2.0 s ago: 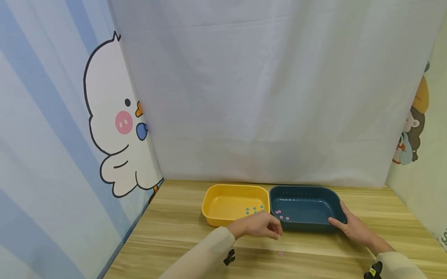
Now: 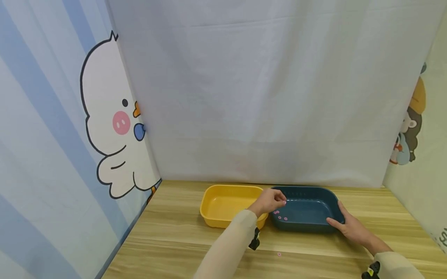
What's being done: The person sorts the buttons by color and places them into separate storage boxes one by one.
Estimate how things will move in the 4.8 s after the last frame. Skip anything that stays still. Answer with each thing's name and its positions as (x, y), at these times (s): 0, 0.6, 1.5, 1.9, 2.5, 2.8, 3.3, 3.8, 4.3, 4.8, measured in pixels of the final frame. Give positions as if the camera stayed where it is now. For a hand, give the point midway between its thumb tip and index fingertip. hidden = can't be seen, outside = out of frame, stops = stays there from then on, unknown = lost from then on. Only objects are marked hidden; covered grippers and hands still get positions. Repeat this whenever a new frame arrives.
small pink button: (285, 202) (285, 203) (282, 213) stops
left hand: (280, 200) (280, 200) (280, 203) (279, 222) (275, 243) (274, 248) (274, 248) (275, 249) (272, 248) (273, 243)

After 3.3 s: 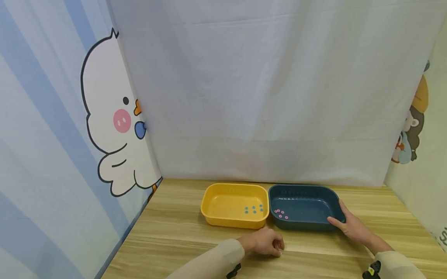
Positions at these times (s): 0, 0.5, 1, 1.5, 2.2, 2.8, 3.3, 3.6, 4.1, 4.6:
small pink button: (281, 252) (281, 251) (281, 249) (280, 248) (286, 217) (284, 201) (283, 201) (282, 199) (282, 200) hidden
left hand: (275, 246) (275, 247) (273, 247) (274, 242) (280, 212) (280, 199) (278, 198) (277, 196) stops

